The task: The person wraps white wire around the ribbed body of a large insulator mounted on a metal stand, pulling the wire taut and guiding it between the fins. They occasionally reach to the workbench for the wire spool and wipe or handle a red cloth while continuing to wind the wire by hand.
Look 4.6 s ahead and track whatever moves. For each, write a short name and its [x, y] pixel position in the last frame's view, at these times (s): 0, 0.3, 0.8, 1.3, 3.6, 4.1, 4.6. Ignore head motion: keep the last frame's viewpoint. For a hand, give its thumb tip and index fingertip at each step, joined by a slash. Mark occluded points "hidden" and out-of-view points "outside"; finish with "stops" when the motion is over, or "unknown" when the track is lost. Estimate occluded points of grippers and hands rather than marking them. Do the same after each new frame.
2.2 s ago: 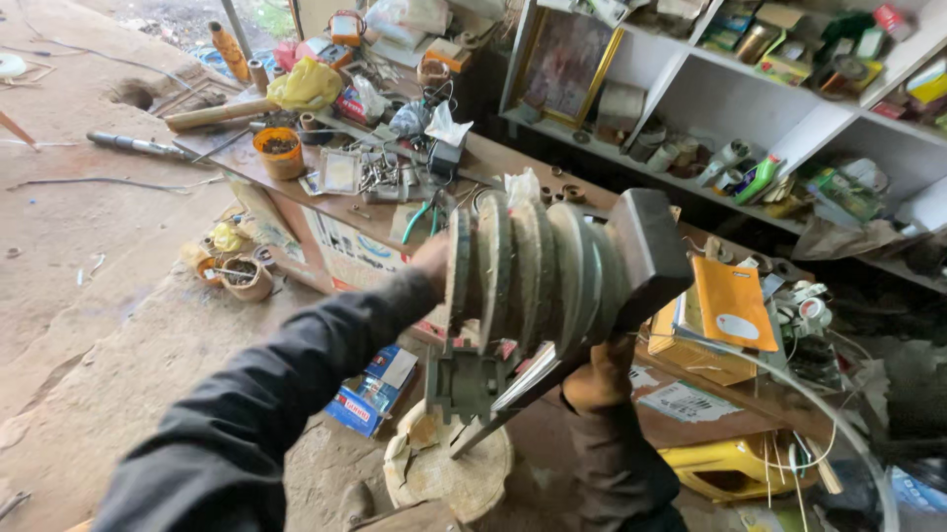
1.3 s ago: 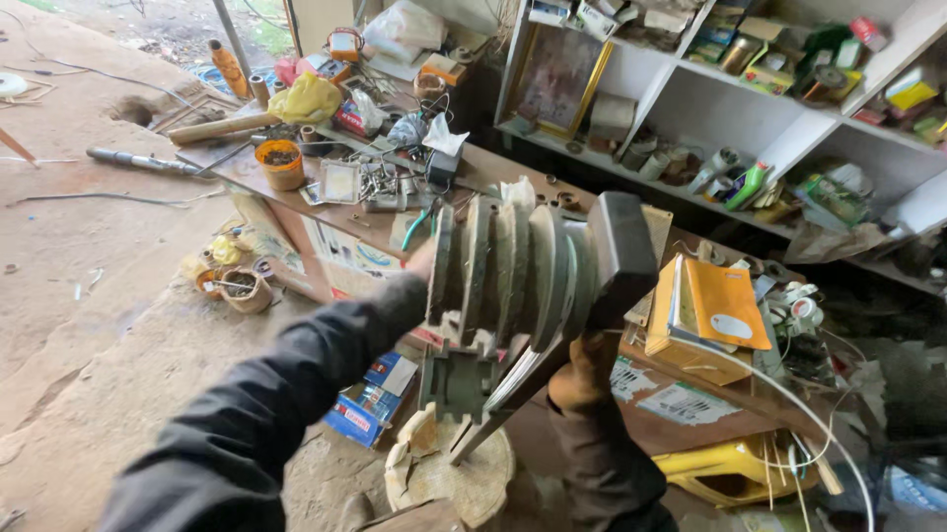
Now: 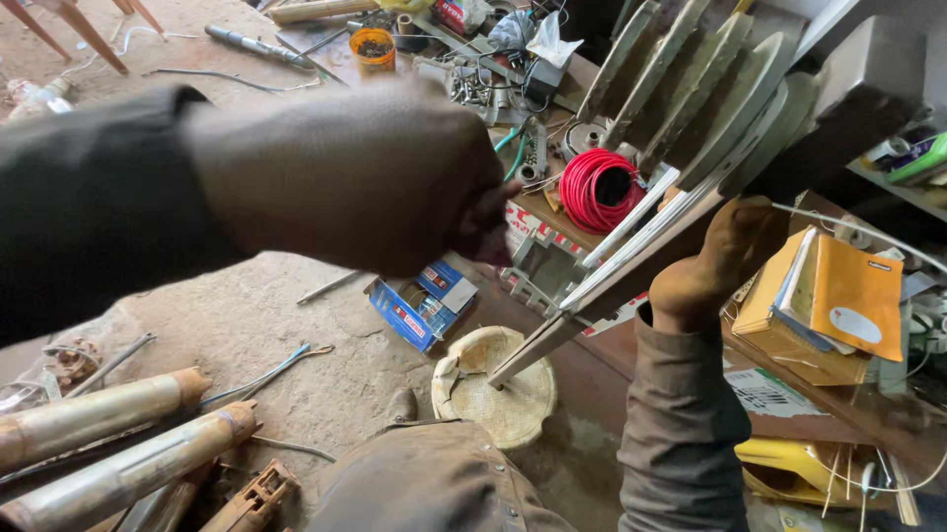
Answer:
white wire: [633, 229] [843, 244] [719, 319] [668, 388] [579, 394] [574, 390] [737, 458]
small red cloth: [491, 229] [739, 335] [930, 337] [656, 275] [548, 387] [547, 385] [552, 373]
left hand: [497, 233]/[477, 231] [705, 318]/[704, 283] outside [647, 261]/[650, 255] [538, 399]/[541, 389] [527, 398]/[533, 393] [542, 378]/[544, 375]
right hand: [720, 203]/[724, 189] [671, 236]/[708, 204] [754, 296]/[787, 264] [814, 350]/[831, 315] unknown

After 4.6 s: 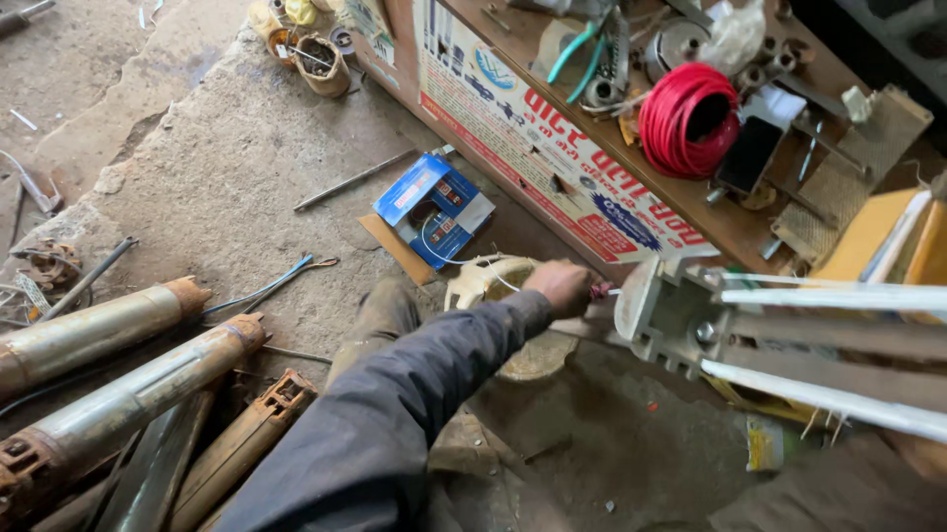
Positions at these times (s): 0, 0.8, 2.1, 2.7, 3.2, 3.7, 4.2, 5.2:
white wire: [821, 399] [747, 361] hidden [590, 383] [687, 497] [568, 366] [582, 379] [605, 364]
small red cloth: [601, 291] hidden hidden outside outside hidden hidden hidden
left hand: [588, 297]/[589, 293] [554, 272]/[544, 272] unknown
right hand: outside outside [834, 430]/[907, 343] [778, 440]/[855, 395] [775, 328]/[925, 321] [744, 441]/[826, 355] [784, 471]/[877, 396] [819, 501]/[925, 414]

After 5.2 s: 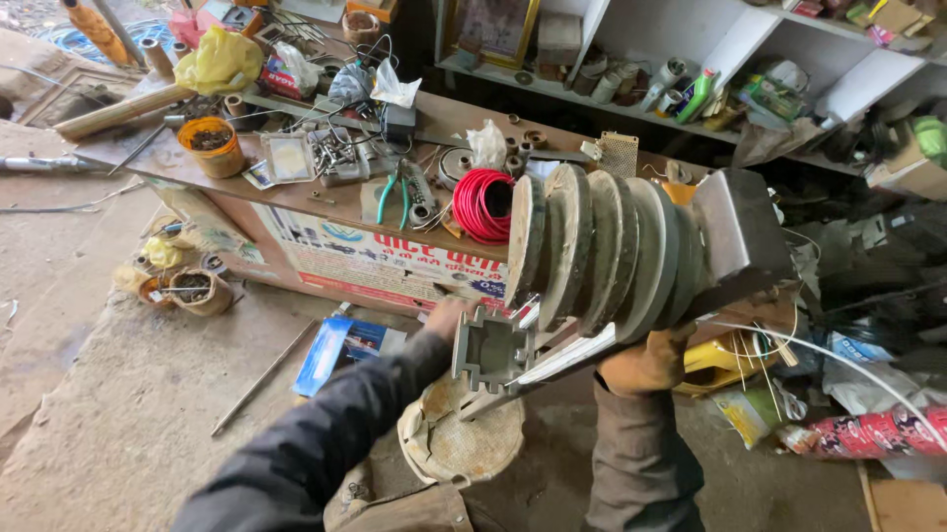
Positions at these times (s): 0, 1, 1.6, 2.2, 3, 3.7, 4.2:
white wire: [565, 356] [548, 334] [567, 340] [578, 301] [572, 309] [559, 351] [609, 290]
small red cloth: hidden hidden [656, 88] [539, 443] [504, 420] hidden hidden
left hand: [495, 316]/[492, 295] [478, 340]/[470, 340] [658, 111]/[641, 56] [535, 391]/[500, 366] [499, 410]/[482, 380] [473, 401]/[475, 385] [595, 483]/[607, 454]
right hand: [664, 320]/[675, 260] [637, 295]/[648, 256] [630, 294]/[646, 242] [649, 271]/[661, 230] [648, 287]/[678, 248] [665, 311]/[672, 275] [636, 262]/[629, 259]

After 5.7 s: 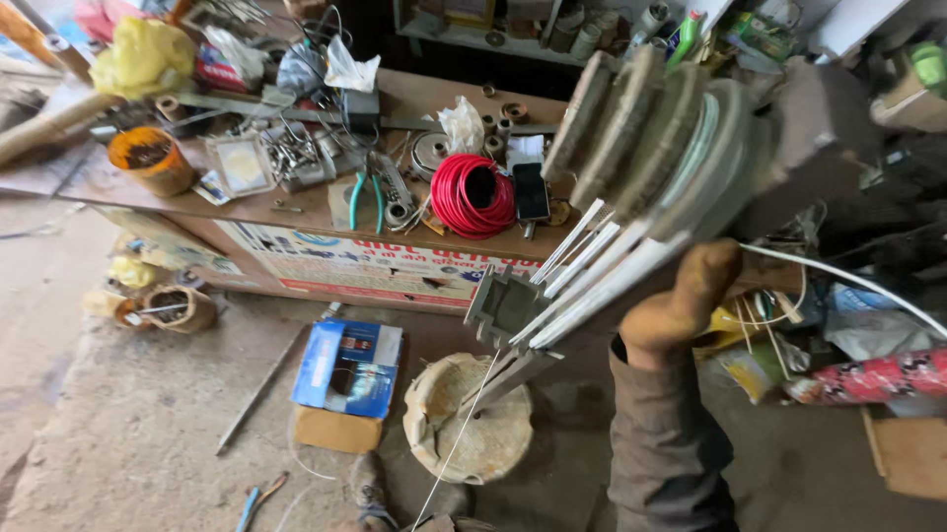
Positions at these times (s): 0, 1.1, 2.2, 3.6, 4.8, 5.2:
white wire: [592, 288] [569, 479] [549, 352] [543, 376] [567, 372] outside
small red cloth: hidden outside [489, 471] hidden [487, 451] [479, 468]
left hand: [405, 522]/[392, 520] [844, 32]/outside [480, 471]/[466, 457] [459, 427]/[453, 421] [488, 445]/[481, 437] unknown
right hand: [705, 261]/[684, 259] [614, 325]/[624, 273] [645, 319]/[656, 285] [638, 343]/[640, 317] [669, 348]/[697, 299] [604, 364]/[627, 293]

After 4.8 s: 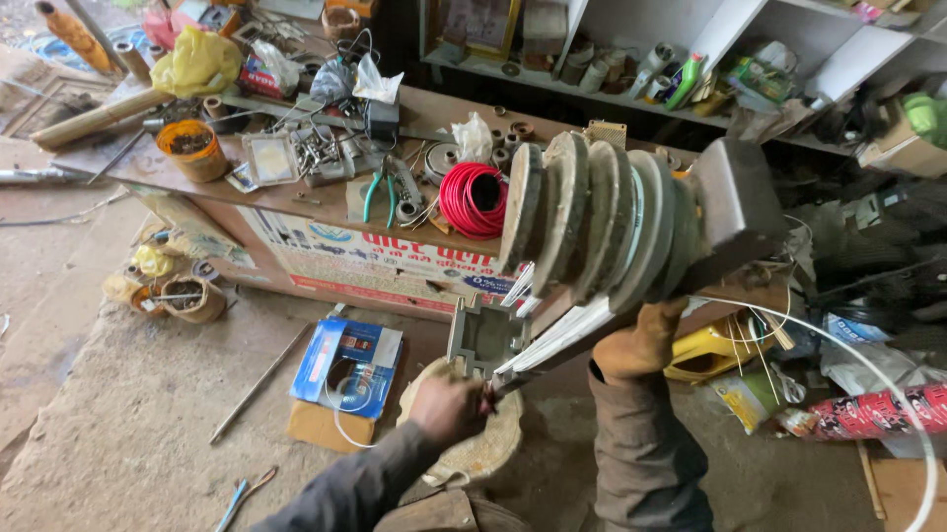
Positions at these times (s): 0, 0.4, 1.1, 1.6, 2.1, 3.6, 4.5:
white wire: [562, 334] [524, 357] [551, 338] [500, 389] [550, 381] [553, 336] [538, 387]
small red cloth: [488, 399] [480, 412] [466, 436] [551, 87] hidden [476, 402] hidden
left hand: [490, 393]/[484, 388] [613, 182]/[594, 114] [467, 422]/[470, 417] [572, 69]/[521, 16] [471, 347]/[465, 343] [476, 398]/[472, 392] [479, 304]/[476, 302]
right hand: [648, 302]/[673, 264] [592, 302]/[612, 247] [641, 318]/[662, 275] [598, 312]/[598, 283] [646, 320]/[653, 285] [652, 312]/[670, 260] [620, 336]/[647, 291]

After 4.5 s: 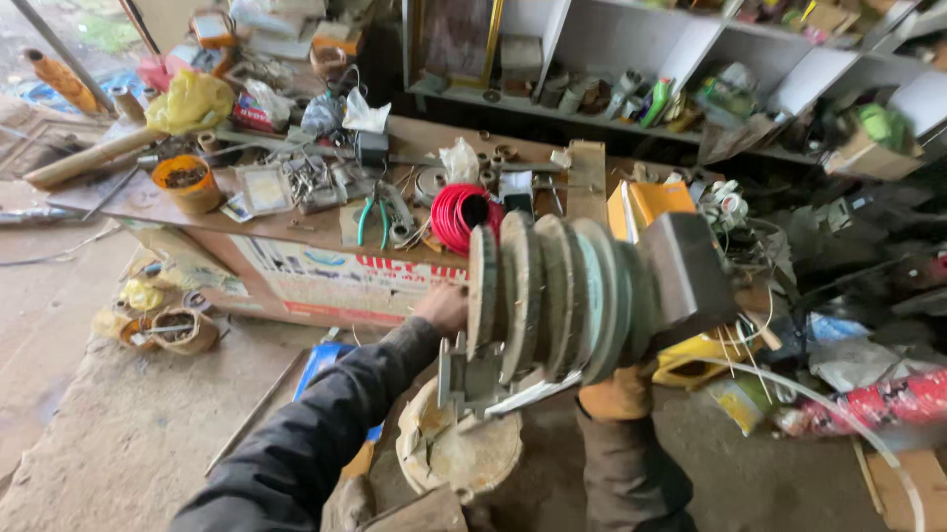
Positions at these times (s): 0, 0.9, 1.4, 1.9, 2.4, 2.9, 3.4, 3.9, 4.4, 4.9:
white wire: [536, 393] [524, 372] [535, 397] [554, 203] [537, 395] [542, 346] [554, 321] [550, 414] [524, 348] [546, 407]
small red cloth: hidden [606, 94] [509, 162] [372, 259] [449, 390] [483, 448] [510, 393] [548, 315] [607, 193] hidden
left hand: [473, 315]/[470, 314] [640, 47]/[593, 71] [462, 347]/[459, 341] [540, 307]/[500, 311] [484, 285]/[476, 276] [484, 431]/[467, 418] [512, 180]/[509, 158] [466, 417]/[460, 408] [599, 132]/[579, 62] [469, 357]/[457, 359]
right hand: [612, 333]/[634, 290] [592, 329]/[614, 279] [609, 327]/[635, 282] [581, 292]/[613, 246] [611, 327]/[626, 280] [617, 316]/[651, 275] [604, 340]/[608, 291] [642, 339]/[655, 293] [593, 321]/[619, 275] [646, 329]/[656, 285]

